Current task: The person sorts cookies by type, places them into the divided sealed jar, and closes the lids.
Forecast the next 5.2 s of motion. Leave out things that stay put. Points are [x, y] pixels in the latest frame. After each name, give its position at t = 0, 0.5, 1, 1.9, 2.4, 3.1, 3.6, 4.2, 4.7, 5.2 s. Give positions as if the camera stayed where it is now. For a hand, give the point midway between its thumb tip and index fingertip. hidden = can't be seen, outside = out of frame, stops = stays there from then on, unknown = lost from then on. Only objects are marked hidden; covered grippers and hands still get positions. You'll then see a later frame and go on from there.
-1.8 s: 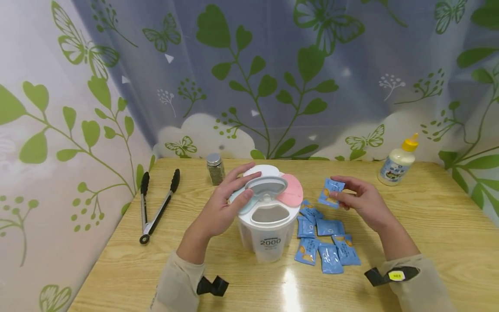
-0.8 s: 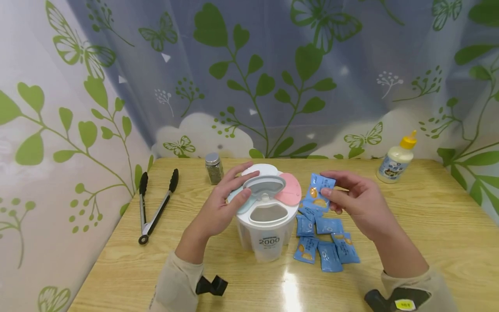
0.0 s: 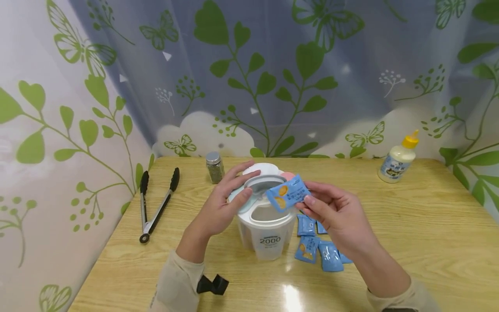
blue cookie packet: [309, 210] [309, 210] [309, 210] [309, 210] [309, 210] [309, 210] [311, 206] [311, 205] [310, 204] [311, 198]
right hand: [302, 192] [295, 199] [306, 190] [310, 187] [310, 194] [310, 203] [314, 204] [310, 197] [306, 203] [310, 194]

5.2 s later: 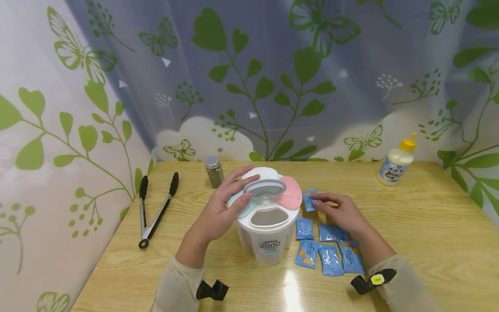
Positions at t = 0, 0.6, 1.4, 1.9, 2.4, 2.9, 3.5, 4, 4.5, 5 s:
blue cookie packet: [310, 201] [313, 199] [323, 184] [302, 196] [278, 207] [273, 210] [270, 211] hidden hidden hidden
right hand: [309, 198] [311, 191] [324, 179] [309, 188] [291, 197] [288, 200] [286, 200] [289, 200] [305, 204] [301, 210]

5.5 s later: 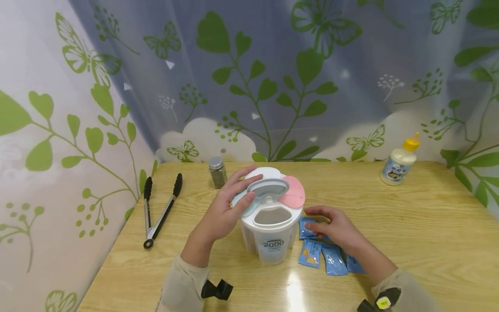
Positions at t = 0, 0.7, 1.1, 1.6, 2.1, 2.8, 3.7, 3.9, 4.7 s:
blue cookie packet: [308, 228] [311, 227] [312, 224] [312, 217] [319, 210] [327, 196] [276, 212] hidden hidden
right hand: [302, 214] [300, 219] [304, 213] [305, 205] [311, 198] [322, 182] [286, 196] [287, 199] [314, 207]

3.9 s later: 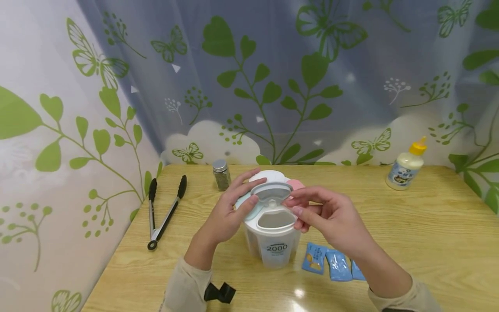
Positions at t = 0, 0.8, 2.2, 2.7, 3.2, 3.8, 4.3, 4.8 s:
blue cookie packet: [340, 239] [340, 239] [340, 239] [341, 237] [341, 235] [344, 222] [341, 217] [335, 212]
right hand: [291, 203] [319, 210] [336, 223] [335, 228] [337, 232] [339, 214] [338, 210] [336, 207]

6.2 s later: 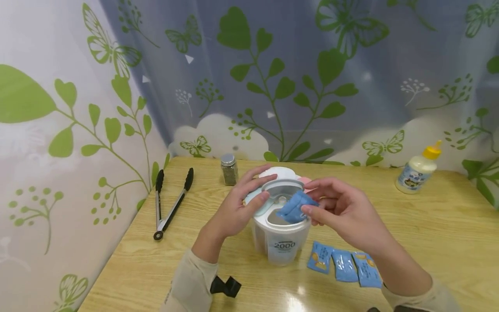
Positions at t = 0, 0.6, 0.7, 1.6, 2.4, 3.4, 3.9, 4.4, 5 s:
blue cookie packet: [320, 257] [320, 257] [320, 257] [320, 257] [322, 256] [325, 244] [332, 225] [335, 209] [303, 201]
right hand: [302, 198] [301, 203] [303, 204] [315, 243] [312, 246] [317, 232] [324, 215] [327, 197] [301, 193]

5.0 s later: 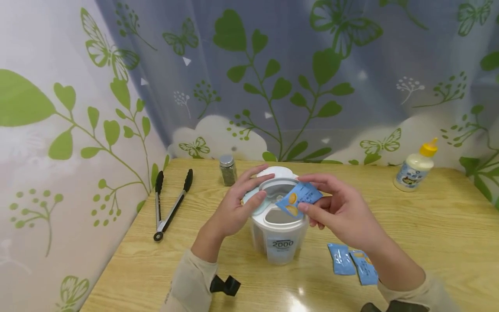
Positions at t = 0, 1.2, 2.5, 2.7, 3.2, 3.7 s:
blue cookie packet: [342, 259] [342, 259] [342, 259] [342, 260] [344, 256] [348, 248]
right hand: [297, 192] [314, 203] [335, 246] [334, 248] [332, 242] [336, 232]

